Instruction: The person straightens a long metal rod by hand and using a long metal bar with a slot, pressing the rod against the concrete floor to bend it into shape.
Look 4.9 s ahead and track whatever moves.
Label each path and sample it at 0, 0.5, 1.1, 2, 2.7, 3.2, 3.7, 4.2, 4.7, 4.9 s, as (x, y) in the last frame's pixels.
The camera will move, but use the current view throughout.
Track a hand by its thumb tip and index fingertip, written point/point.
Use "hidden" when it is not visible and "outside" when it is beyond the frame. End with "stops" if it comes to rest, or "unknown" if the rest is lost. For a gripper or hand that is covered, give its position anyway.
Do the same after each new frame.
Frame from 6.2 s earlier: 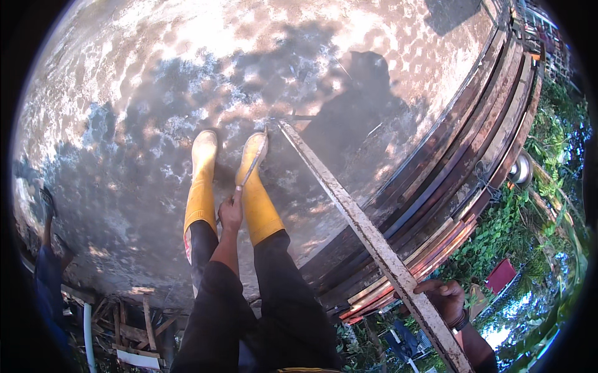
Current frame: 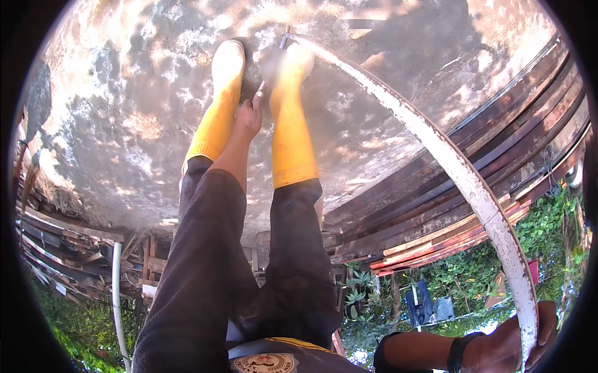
long white rusty slotted metal bar: (450, 160) (387, 141) (397, 118) (347, 147) (357, 98) (381, 77) (391, 78) (373, 88) (368, 97) (364, 109)
long thin metal rod: (262, 88) (257, 76) (261, 73) (260, 58) (253, 60) (252, 67) (252, 72) (252, 77) (252, 75) (257, 76)
left hand: (262, 92)/(255, 102) (258, 76)/(249, 88) (268, 72)/(259, 85) (271, 64)/(266, 65) (267, 61)/(263, 74) (270, 66)/(264, 82) (273, 68)/(266, 84) (268, 73)/(264, 88) (266, 71)/(262, 85) (267, 76)/(261, 91)

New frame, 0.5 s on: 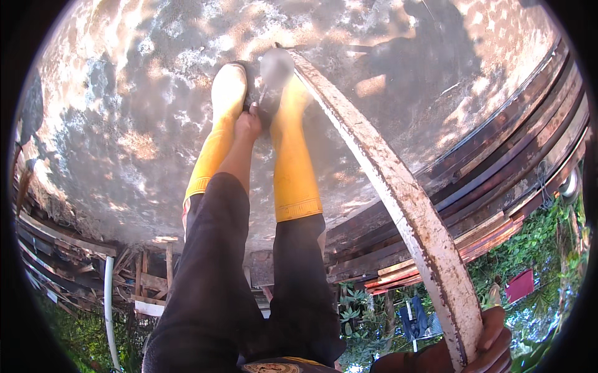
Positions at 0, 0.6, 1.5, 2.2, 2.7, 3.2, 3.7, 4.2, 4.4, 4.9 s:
long white rusty slotted metal bar: (392, 182) (409, 169) (355, 191) (366, 140) (391, 121) (402, 123) (383, 132) (376, 140) (372, 151) (366, 151)
long thin metal rod: (257, 103) (270, 102) (283, 84) (282, 93) (287, 103) (288, 108) (283, 111) (278, 110) stops
left hand: (258, 102)/(248, 114) (268, 99)/(258, 111) (273, 90)/(266, 91) (269, 89)/(263, 101) (272, 95)/(265, 110) (275, 97)/(267, 112) (270, 101)/(264, 116) (268, 100)/(263, 113) (269, 104)/(262, 119) (266, 103)/(263, 113)
right hand: (531, 345)/(505, 365) (519, 344)/(496, 349) outside (393, 236)/(404, 184) (443, 226)/(443, 162) (458, 233)/(453, 162) (438, 243)/(436, 173) (420, 250)/(423, 184) (409, 255)/(417, 196) (394, 224)/(403, 181)

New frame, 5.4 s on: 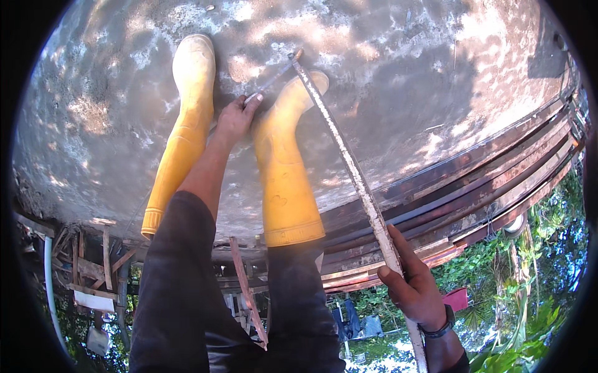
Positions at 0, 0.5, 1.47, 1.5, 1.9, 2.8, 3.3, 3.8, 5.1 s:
long white rusty slotted metal bar: (371, 207) (365, 228) (277, 242) (273, 242) (277, 305) outside outside (241, 357) (328, 201)
long thin metal rod: (250, 99) (181, 140) (181, 140) (181, 140) (181, 140) (181, 140) (181, 140) (181, 140) (188, 103)
left hand: (257, 99)/(242, 99) (364, 153)/(340, 159) (298, 191)/(296, 168) (294, 190)/(293, 167) (302, 313)/(281, 282) outside outside/(275, 364) (259, 364)/(256, 349) (188, 126)/(182, 121)
right hand: (385, 272)/(392, 234) (371, 270)/(381, 230) (276, 273)/(304, 237) (270, 274)/(299, 238) (277, 267)/(302, 226) outside outside outside/(243, 371) (320, 287)/(318, 283)

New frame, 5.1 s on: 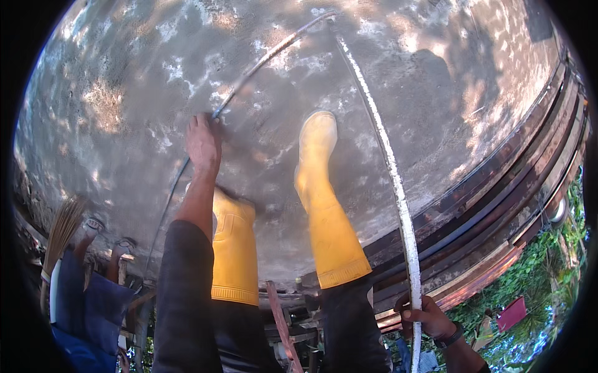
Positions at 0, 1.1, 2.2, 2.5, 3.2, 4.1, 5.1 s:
long white rusty slotted metal bar: (400, 196) (390, 203) (334, 256) (327, 273) (321, 267) (313, 341) (249, 267)
long thin metal rod: (215, 116) (237, 135) (227, 154) (227, 154) (211, 145) (206, 123) (220, 137)
left hand: (215, 122)/(208, 116) (232, 136)/(227, 136) (235, 130)/(232, 130) (233, 132)/(230, 132) (213, 120)/(214, 119) (179, 162)/(181, 159) (215, 144)/(213, 145)
right hand: (405, 314)/(399, 310) (429, 357)/(433, 328) outside/(322, 370) outside/(314, 360) (303, 356)/(319, 339) outside outside/(246, 364)

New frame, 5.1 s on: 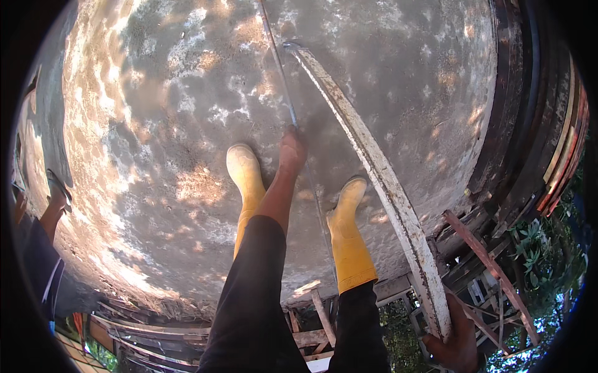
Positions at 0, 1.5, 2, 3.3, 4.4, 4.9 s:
long white rusty slotted metal bar: (388, 186) (380, 199) (417, 191) (346, 222) (389, 189) (354, 214)
long thin metal rod: (296, 129) (295, 127) (284, 136) (281, 156) (279, 126) (269, 138)
left hand: (290, 130)/(290, 134) (294, 126)/(292, 127) (283, 133)/(281, 138) (294, 146)/(291, 140) (271, 107)/(274, 114) (265, 117)/(257, 122)
right hand: (424, 341)/(440, 294) (414, 368)/(443, 323) (468, 360)/(489, 295) (389, 370)/(412, 324) outside/(488, 317) (412, 367)/(434, 313)

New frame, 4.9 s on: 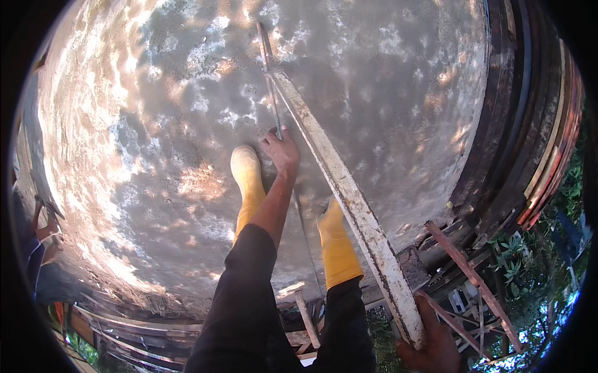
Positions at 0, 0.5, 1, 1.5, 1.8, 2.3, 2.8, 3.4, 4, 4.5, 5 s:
long white rusty slotted metal bar: (357, 210) (349, 245) (355, 244) (357, 242) (360, 220) (343, 214) (345, 180) (394, 164) (440, 133) (449, 142) (442, 147)
long thin metal rod: (282, 145) (288, 166) (288, 166) (288, 166) (288, 166) (288, 166) (288, 166) (287, 136) (300, 158) (308, 162) (309, 165)
left hand: (285, 127)/(275, 130) (344, 183)/(337, 188) (346, 181)/(341, 188) (347, 175)/(339, 180) (307, 180)/(313, 184) (224, 204)/(223, 202) (282, 126)/(273, 123) (284, 133)/(289, 139) (295, 155)/(301, 160) (305, 161)/(311, 166) (302, 161)/(309, 168)
right hand: (400, 339)/(417, 292) (366, 328)/(381, 289) (371, 308)/(385, 274) (370, 305)/(385, 271) (407, 311)/(414, 277) (388, 307)/(396, 272) (380, 300)/(393, 270) (473, 302)/(478, 255) (522, 306)/(525, 251) (540, 313)/(546, 249) (531, 319)/(536, 258)

